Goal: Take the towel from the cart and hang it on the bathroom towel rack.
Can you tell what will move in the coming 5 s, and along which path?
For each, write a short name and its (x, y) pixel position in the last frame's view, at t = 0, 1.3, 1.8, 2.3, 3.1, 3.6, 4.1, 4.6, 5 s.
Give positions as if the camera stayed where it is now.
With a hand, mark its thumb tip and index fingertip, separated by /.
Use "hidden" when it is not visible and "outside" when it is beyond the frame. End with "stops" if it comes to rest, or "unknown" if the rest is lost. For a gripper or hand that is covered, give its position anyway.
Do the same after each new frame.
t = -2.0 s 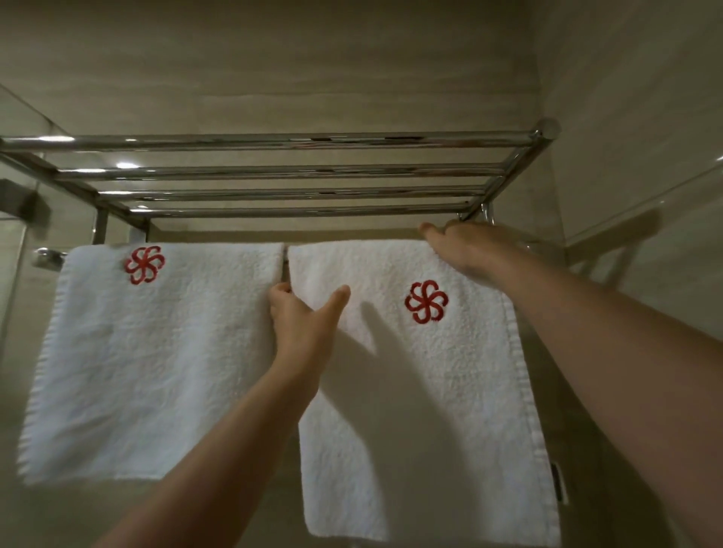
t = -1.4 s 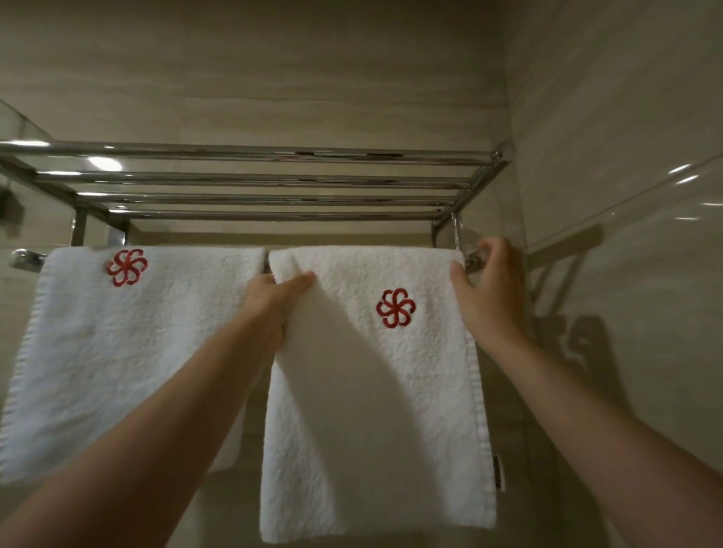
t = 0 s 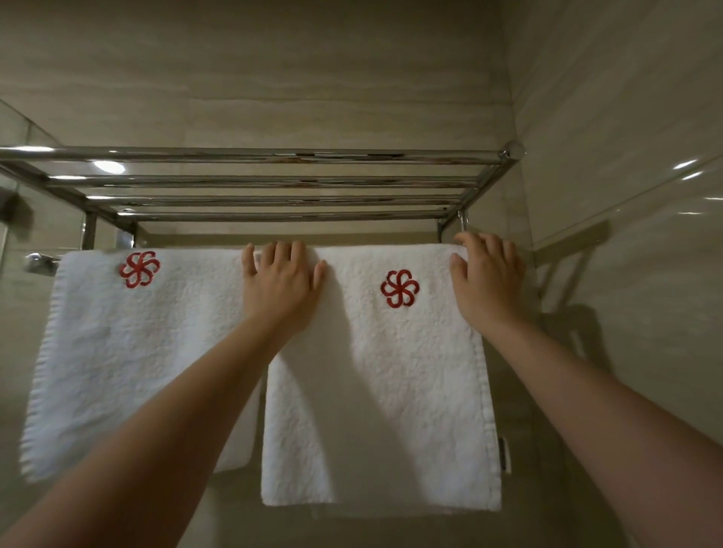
white hand towel with red flower logo: (381, 375) (379, 346) (379, 355) (374, 353) (312, 391) (312, 391) hidden hidden hidden
left hand: (321, 261)/(301, 254) (293, 236)/(280, 222) (308, 274)/(290, 243) (336, 299)/(335, 268) outside unknown
right hand: (455, 253)/(458, 238) (449, 231)/(441, 232) (452, 255)/(454, 246) (446, 259)/(442, 252) outside unknown

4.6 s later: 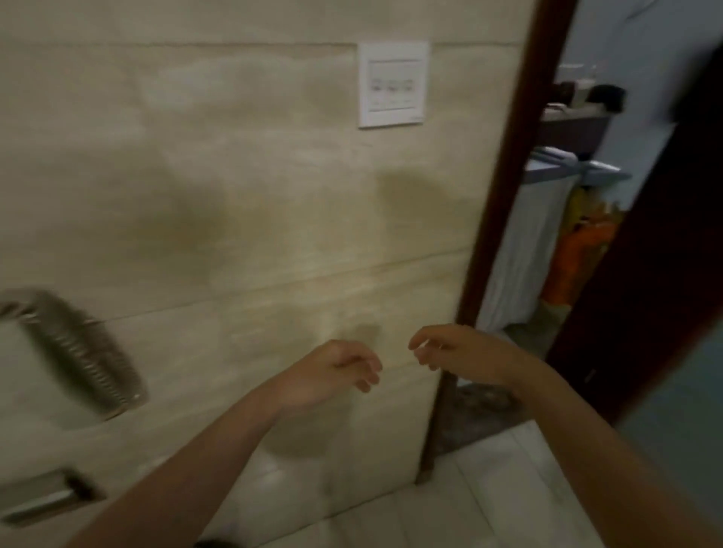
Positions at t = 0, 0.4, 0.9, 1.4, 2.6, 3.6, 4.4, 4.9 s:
white quilted towel: hidden hidden (391, 156) (391, 156) (391, 156) (391, 156) (374, 141) (382, 133)
left hand: (372, 367)/(379, 374) (551, 315)/(561, 322) (613, 235)/(623, 242) (607, 202)/(615, 204) (424, 142)/(427, 143) (331, 160)/(323, 161) (329, 161)/(322, 163) (350, 154)/(338, 155)
right hand: (409, 349)/(403, 352) (573, 342)/(565, 350) (648, 267)/(635, 271) (624, 213)/(618, 215) (438, 144)/(436, 148) (340, 150)/(336, 154) (368, 144)/(370, 144) (384, 145)/(381, 145)

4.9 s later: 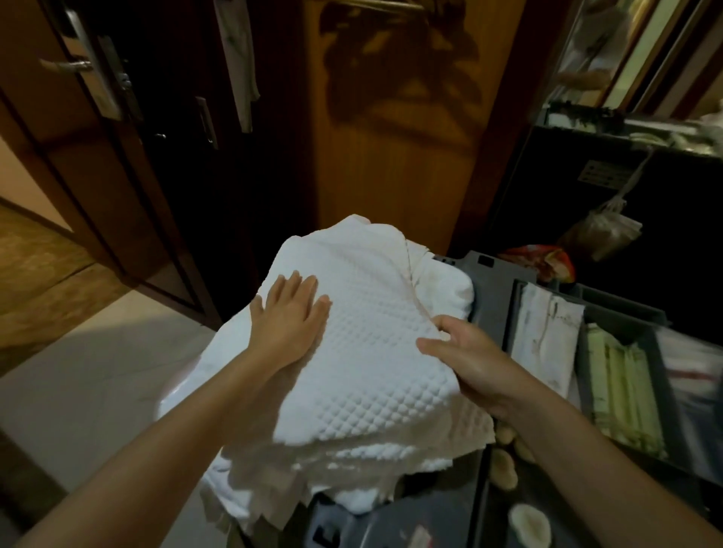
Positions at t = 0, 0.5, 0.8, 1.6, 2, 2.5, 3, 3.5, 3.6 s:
white quilted towel: (356, 339) (366, 348) (366, 339) (337, 344) (332, 347) (259, 329) (247, 324) (238, 325) (230, 330)
left hand: (322, 295)/(311, 275) (381, 327)/(370, 283) (381, 334)/(374, 284) (294, 312)/(274, 295) (300, 309)/(298, 307) (234, 291)/(237, 287) (201, 309)/(199, 324) (182, 374)/(137, 374) (167, 386)/(129, 390)
right hand: (410, 338)/(404, 329) (420, 353)/(417, 358) (390, 266)/(383, 255) (366, 290)/(362, 269) (369, 291)/(364, 270) (357, 262)/(358, 284) (329, 254)/(359, 251) (343, 249)/(369, 240) (343, 248)/(369, 239)

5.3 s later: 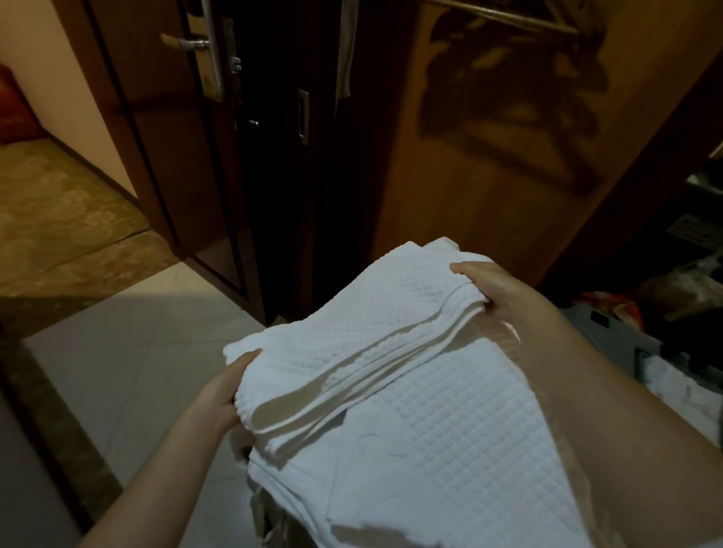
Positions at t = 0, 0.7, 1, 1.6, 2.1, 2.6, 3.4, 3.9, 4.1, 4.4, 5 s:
white quilted towel: (356, 339) (368, 321) (392, 306) (396, 498) outside hidden hidden hidden hidden hidden hidden
left hand: (262, 351)/(270, 362) (268, 296)/(275, 306) (318, 272)/(313, 276) outside unknown
right hand: (447, 267)/(446, 270) (452, 277)/(453, 285) (479, 245)/(465, 249) (433, 335)/(425, 319) outside/(298, 473) unknown

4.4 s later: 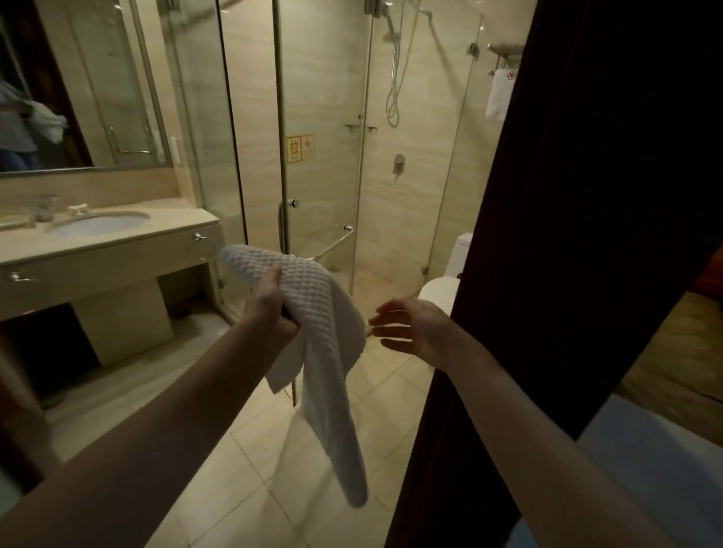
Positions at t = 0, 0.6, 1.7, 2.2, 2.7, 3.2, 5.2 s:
white quilted towel: (320, 333) (307, 282) (397, 186) (444, 151) (484, 121) (502, 86) (558, 29)
left hand: (287, 262)/(303, 278) (289, 221)/(304, 236) (375, 162)/(375, 165) (417, 134)/(418, 137) (462, 105)/(463, 110) (478, 74)/(479, 74) unknown
right hand: (392, 300)/(377, 314) (330, 284)/(302, 321) (428, 182)/(426, 187) (467, 135)/(469, 140) (508, 110)/(505, 110) (517, 78)/(518, 75) (564, 29)/(578, 24)

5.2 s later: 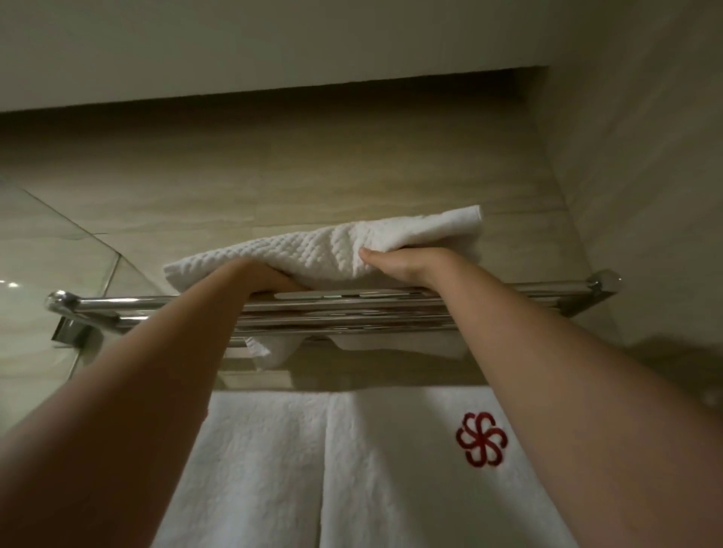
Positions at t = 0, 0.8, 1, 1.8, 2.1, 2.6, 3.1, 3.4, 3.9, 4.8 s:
white quilted towel: (333, 254) (321, 268) (331, 270) (353, 278) (388, 278) (379, 275) (379, 274) (381, 272) (381, 273) (370, 277)
right hand: (358, 249)/(387, 252) (361, 242)/(395, 255) (371, 241)/(413, 260) (432, 273)/(444, 269) (453, 285)/(459, 267) (400, 354)/(393, 335) (382, 341)/(401, 311) (382, 346)/(391, 314) (361, 362)/(364, 352) (269, 375)/(272, 327)

